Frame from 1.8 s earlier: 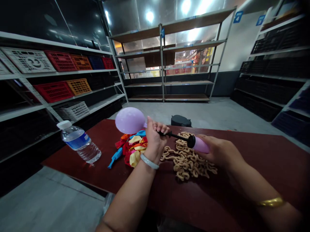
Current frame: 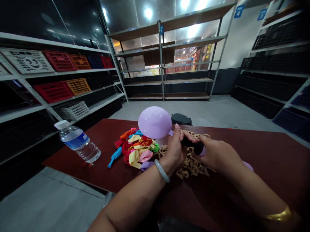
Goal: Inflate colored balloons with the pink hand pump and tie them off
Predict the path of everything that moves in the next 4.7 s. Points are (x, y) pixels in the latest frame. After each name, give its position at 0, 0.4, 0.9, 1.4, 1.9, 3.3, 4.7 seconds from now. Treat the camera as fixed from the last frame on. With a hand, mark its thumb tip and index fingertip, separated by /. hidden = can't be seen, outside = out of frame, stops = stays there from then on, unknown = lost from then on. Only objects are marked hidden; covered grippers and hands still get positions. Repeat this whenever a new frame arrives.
lavender balloon: (155, 122) (125, 119) (151, 120) (135, 114) (132, 117) (144, 128) (121, 126)
pink hand pump: (208, 152) (208, 146) (207, 149) (204, 150) (206, 150) (204, 149) (214, 142)
left hand: (177, 125)/(183, 140) (150, 113)/(156, 127) (176, 123)/(181, 139) (164, 117)/(169, 135) (162, 117)/(168, 132) (174, 123)/(181, 139) (151, 114)/(158, 128)
right hand: (194, 152)/(196, 141) (197, 150)/(197, 137) (194, 150)/(197, 139) (193, 156)/(189, 141) (196, 152)/(195, 140) (189, 148)/(194, 140) (203, 142)/(206, 133)

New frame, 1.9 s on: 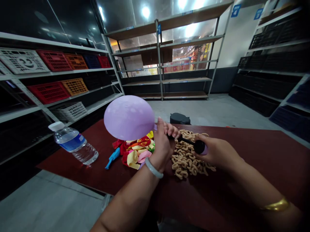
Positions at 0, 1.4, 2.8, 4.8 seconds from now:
lavender balloon: (129, 117) (142, 128) (118, 126) (124, 116)
pink hand pump: (204, 149) (202, 148) (212, 141) (206, 144)
left hand: (160, 117)/(166, 132) (172, 123)/(179, 138) (148, 114)/(156, 128) (160, 116)/(164, 130)
right hand: (195, 151)/(193, 140) (188, 148)/(192, 139) (202, 141)/(205, 132) (194, 146)/(196, 135)

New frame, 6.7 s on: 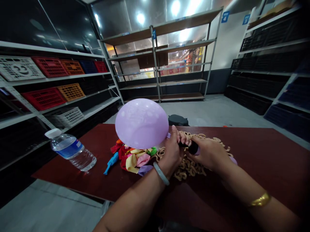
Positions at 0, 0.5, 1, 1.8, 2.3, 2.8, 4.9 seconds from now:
lavender balloon: (142, 124) (112, 116) (136, 118) (120, 125) (141, 126) (141, 125) (214, 104)
pink hand pump: (200, 150) (206, 144) (201, 148) (208, 143) (201, 149) (199, 149) (253, 152)
left hand: (173, 126)/(180, 140) (148, 115)/(154, 130) (167, 123)/(172, 137) (148, 116)/(153, 129) (170, 124)/(175, 137) (171, 125)/(175, 139) (200, 141)/(201, 147)
right hand: (188, 150)/(191, 142) (195, 147)/(197, 137) (189, 150)/(193, 141) (198, 146)/(200, 137) (189, 151)/(191, 139) (187, 151)/(185, 140) (197, 140)/(194, 134)

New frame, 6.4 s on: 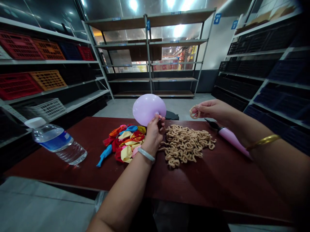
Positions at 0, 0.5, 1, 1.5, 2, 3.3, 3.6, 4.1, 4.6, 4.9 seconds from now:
lavender balloon: (149, 110) (167, 104) (145, 108) (150, 104) (163, 98) (163, 99) (179, 108) (178, 107) (178, 103) (172, 105)
tan elastic tie: (195, 113) (165, 123) (164, 123) (169, 126) (170, 120) (179, 128) (174, 124) (177, 127) stops
left hand: (160, 114)/(161, 118) (168, 120)/(169, 121) (165, 117)/(167, 122) (163, 116)/(165, 119) (170, 120)/(170, 124) (177, 123)/(176, 124) (176, 121)/(177, 127) (179, 124)/(182, 127) (175, 119)/(177, 125) (177, 120)/(178, 129)
right hand: (195, 106)/(192, 111) (165, 123)/(167, 127) (165, 120)/(167, 125) (169, 119)/(166, 121) (162, 112)/(165, 119) (182, 122)/(181, 125) (178, 128)/(176, 128) (180, 128)/(179, 125) (180, 132)/(179, 135) (182, 128)/(177, 124)

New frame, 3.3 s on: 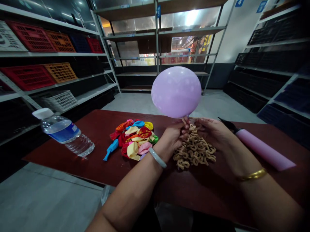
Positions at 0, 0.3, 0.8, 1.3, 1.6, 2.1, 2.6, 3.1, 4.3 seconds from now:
lavender balloon: (176, 92) (194, 103) (193, 102) (193, 98) (186, 99) (192, 100) (190, 95) (190, 98) (187, 94)
tan elastic tie: (192, 127) (187, 122) (190, 126) (187, 125) (189, 125) (192, 127) (195, 127) (197, 126) (196, 125)
left hand: (191, 121)/(189, 122) (189, 118)/(189, 125) (192, 122)/(195, 125) (189, 116)/(189, 123) (191, 118)/(191, 128) (194, 123)/(196, 128) (193, 124)/(196, 128) (198, 125)/(202, 125) (196, 124)/(196, 132)
right hand: (197, 120)/(194, 123) (191, 127)/(189, 127) (194, 126)/(193, 124) (195, 131)/(193, 135) (196, 127)/(191, 122) (194, 127)/(195, 126) (196, 123)/(197, 125) (200, 121)/(202, 124) (199, 124)/(200, 124)

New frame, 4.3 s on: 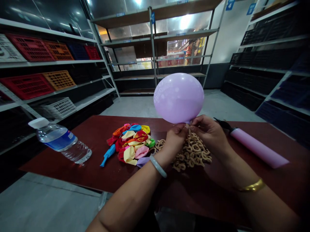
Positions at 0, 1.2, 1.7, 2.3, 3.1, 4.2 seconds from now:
lavender balloon: (179, 98) (179, 97) (168, 102) hidden hidden hidden
pink hand pump: (252, 144) (252, 144) (252, 144) (252, 144) hidden (239, 128)
tan elastic tie: (188, 127) (187, 126) (178, 115) hidden hidden hidden
bright yellow balloon: (145, 129) (145, 129) (145, 129) (143, 129) (166, 112) (166, 120)
left hand: (189, 126)/(189, 134) (188, 127)/(190, 131) (179, 123)/(180, 123) (178, 122)/(182, 120) (171, 116)/(160, 110) (166, 116)/(168, 116)
right hand: (191, 127)/(192, 126) (188, 123)/(188, 126) (175, 108)/(176, 112) (146, 128)/(147, 126) (166, 107)/(167, 106) (231, 129)/(233, 125)

